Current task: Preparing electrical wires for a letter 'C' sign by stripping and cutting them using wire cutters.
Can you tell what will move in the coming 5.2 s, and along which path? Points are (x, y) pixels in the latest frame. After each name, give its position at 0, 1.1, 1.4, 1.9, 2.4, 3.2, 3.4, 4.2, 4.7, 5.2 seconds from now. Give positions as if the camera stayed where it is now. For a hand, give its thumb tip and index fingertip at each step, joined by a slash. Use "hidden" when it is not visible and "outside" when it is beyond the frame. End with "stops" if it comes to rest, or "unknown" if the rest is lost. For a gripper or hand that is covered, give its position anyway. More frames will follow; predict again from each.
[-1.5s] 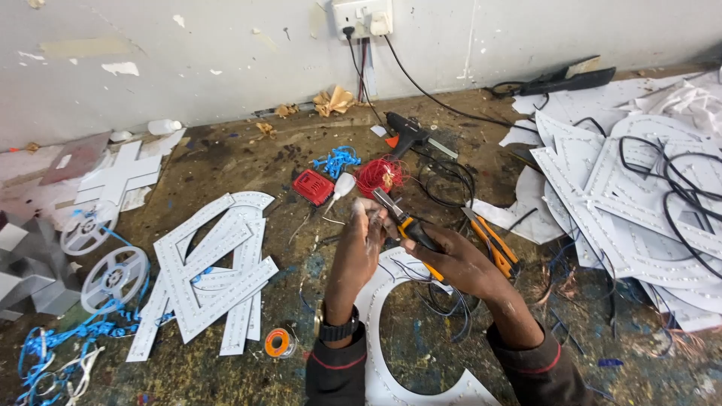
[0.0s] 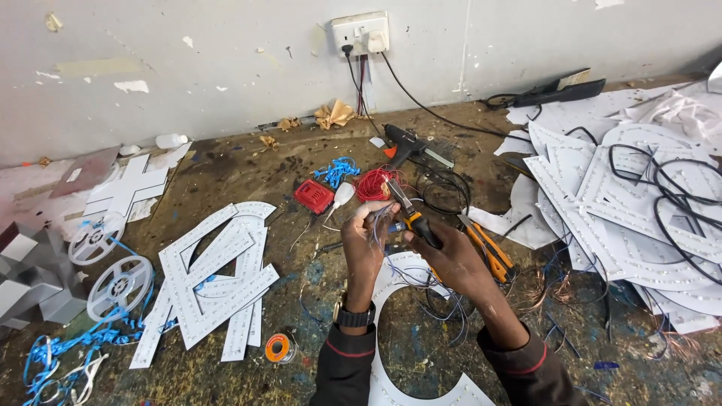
orange and black pliers: (415, 220) (406, 225) (406, 226) (415, 231) (422, 220) (557, 187) (550, 196) (547, 213) (533, 211) (512, 214)
short thin wire piece: (381, 221) (373, 201) (374, 203) (373, 214) (374, 217) (354, 276) (364, 272) (379, 309) hidden hidden
left hand: (397, 212)/(390, 204) (357, 200)/(372, 192) (359, 204)/(371, 196) (360, 222)/(367, 219) (369, 219)/(372, 238) (355, 280)/(354, 306) (361, 277)/(376, 279) (386, 306)/(376, 331) (406, 296)/(409, 278) (408, 286)/(402, 283)
right hand: (406, 228)/(410, 246) (403, 243)/(409, 239) (399, 243)/(405, 235) (404, 228)/(413, 226) (413, 227)/(427, 225) (547, 171)/(522, 169) (535, 191)/(544, 216) (519, 213)/(513, 209) (509, 215)/(503, 217) (494, 215)/(491, 220)

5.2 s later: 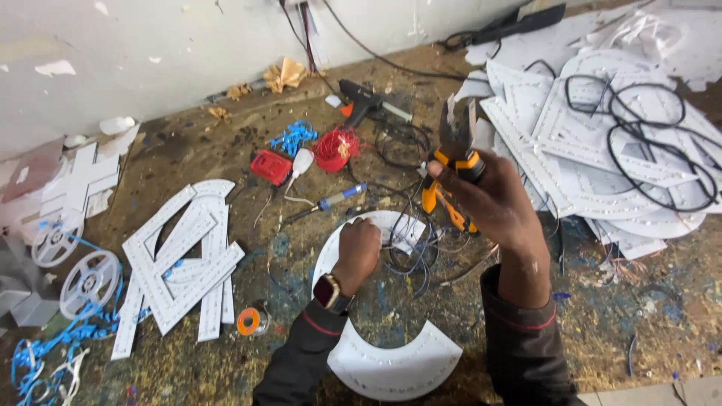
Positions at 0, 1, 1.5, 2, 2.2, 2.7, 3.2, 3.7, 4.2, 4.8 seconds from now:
orange and black pliers: (453, 164) (375, 182) (362, 187) (369, 182) (369, 181) (366, 180) (370, 178) (371, 174) (367, 184) (397, 134)
thin grey wire piece: (375, 227) (326, 159) (314, 164) (311, 170) (313, 167) (322, 161) (324, 161) (328, 162) (315, 172) (329, 191)
left hand: (377, 246)/(371, 244) (320, 173)/(313, 149) (311, 177)/(302, 162) (329, 176)/(323, 162) (324, 176)/(320, 162) (326, 173)/(322, 163) (333, 173)/(328, 161) (334, 169)/(329, 158) (305, 181)/(315, 175) (337, 211)/(347, 219)
right hand: (434, 167)/(435, 172) (353, 190)/(355, 190) (344, 189)/(344, 192) (351, 186)/(350, 191) (350, 183)/(351, 189) (349, 180)/(353, 190) (347, 175)/(362, 196) (351, 173)/(368, 189) (344, 189)/(356, 172) (386, 143)/(392, 149)

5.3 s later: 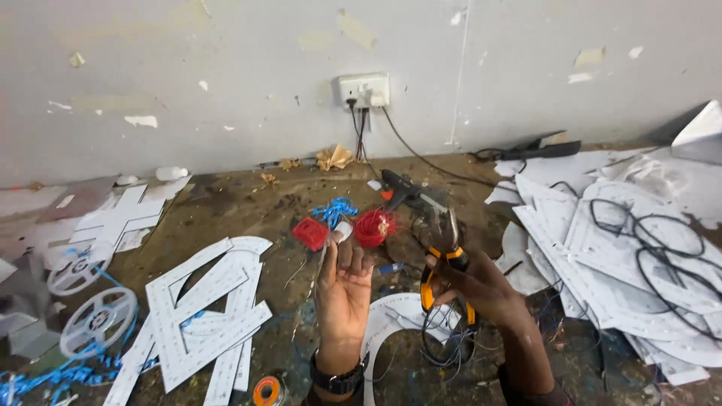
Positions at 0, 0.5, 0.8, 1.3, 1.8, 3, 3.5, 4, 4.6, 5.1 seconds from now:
orange and black pliers: (449, 259) (439, 265) (460, 252) (460, 252) (455, 248) (529, 196) (527, 244) (580, 247) (577, 251) (556, 255)
thin grey wire piece: (331, 231) (406, 240) (420, 249) (423, 249) (418, 247) (506, 344) (342, 342) hidden hidden hidden
left hand: (329, 244)/(337, 243) (392, 260)/(386, 279) (398, 267)/(381, 280) (407, 262)/(406, 280) (398, 250)/(420, 262) (518, 345)/(566, 333) (343, 363)/(359, 351) (383, 361)/(382, 364) (327, 356)/(316, 336) (404, 353)/(411, 356)
right hand: (426, 264)/(425, 278) (420, 273)/(423, 278) (436, 258)/(446, 270) (437, 257)/(444, 266) (439, 260)/(444, 258) (501, 192)/(530, 209) (502, 239)/(513, 258) (550, 241)/(564, 255) (546, 249)/(560, 262) (524, 257)/(542, 271)

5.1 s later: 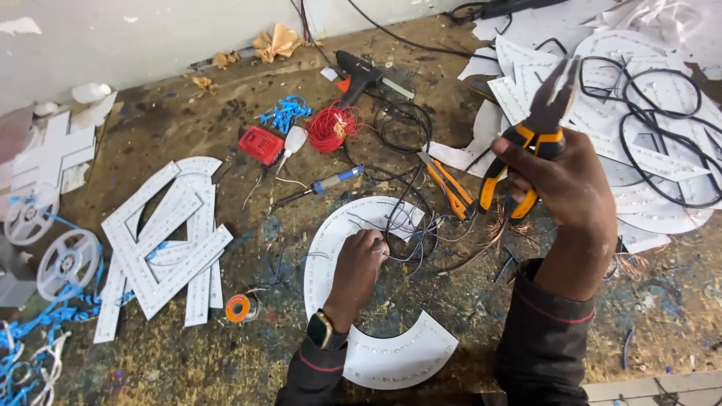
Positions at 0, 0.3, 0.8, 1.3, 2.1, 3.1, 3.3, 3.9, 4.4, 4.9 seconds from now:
orange and black pliers: (532, 140) (518, 140) (413, 169) (379, 172) (387, 166) (475, 100) (429, 154) (465, 124) (393, 181) (382, 169)
thin blue wire piece: (384, 250) (392, 257) (326, 173) (308, 155) (319, 147) (288, 134) (309, 108) (397, 149) (335, 139) (334, 142)
left hand: (375, 257)/(382, 259) (386, 259)/(391, 256) (321, 175)/(326, 177) (332, 168)/(329, 166) (332, 159)/(337, 156) (282, 157)/(287, 157) (292, 157)/(298, 156) (398, 179)/(413, 158) (314, 150)/(332, 170) (337, 161)/(344, 175)
right hand: (495, 146)/(514, 161) (486, 151)/(495, 159) (382, 176)/(385, 177) (349, 177)/(354, 163) (360, 167)/(381, 169) (473, 86)/(463, 113) (429, 114)/(393, 147) (436, 129)/(422, 130) (386, 196)/(393, 209) (372, 184)/(374, 187)

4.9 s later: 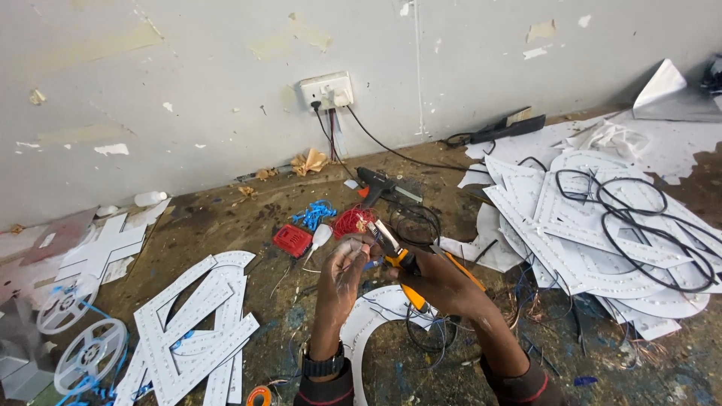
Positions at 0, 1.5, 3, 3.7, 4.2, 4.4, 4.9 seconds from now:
orange and black pliers: (399, 258) (399, 259) (400, 361) (405, 357) (520, 241) (544, 264) (540, 275)
thin blue wire piece: (361, 236) (344, 271) (315, 355) (332, 352) (398, 392) (311, 329) hidden
left hand: (363, 251)/(368, 263) (338, 247)/(361, 232) (305, 360)/(320, 348) (339, 352)/(356, 343) outside/(472, 387) (322, 336)/(328, 325) (374, 355)/(370, 344)
right hand: (392, 270)/(392, 274) (379, 278)/(390, 279) (390, 376)/(396, 373) (392, 360)/(400, 352) (505, 235)/(516, 244) (527, 252)/(543, 263) (526, 261)/(528, 276)

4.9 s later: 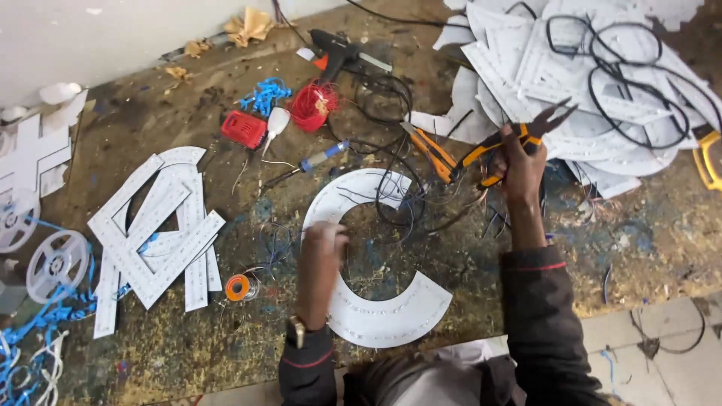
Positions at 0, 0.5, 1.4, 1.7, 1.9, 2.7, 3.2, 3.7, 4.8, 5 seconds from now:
orange and black pliers: (517, 139) (512, 140) (377, 153) (377, 154) (380, 149) (376, 147) (375, 143) (371, 157) (443, 114) (408, 135)
thin brownish wire piece: hidden (358, 212) (305, 76) (304, 82) (305, 73) (306, 85) (323, 65) (313, 110) (240, 164) (232, 141)
left hand: (347, 234)/(342, 224) (343, 211)/(361, 216) (315, 132)/(329, 126) (316, 134)/(330, 124) (322, 133)/(331, 124) (318, 132)/(322, 125) (325, 135)/(323, 123) (297, 156)/(299, 130) (242, 175)/(244, 167) (238, 157)/(240, 149)
right hand: (504, 125)/(504, 141) (505, 127)/(507, 141) (357, 162)/(354, 143) (360, 158)/(357, 143) (358, 157)/(355, 145) (357, 157)/(358, 141) (351, 151)/(365, 143) (348, 163)/(372, 135) (425, 114)/(439, 136) (391, 138)/(413, 167)

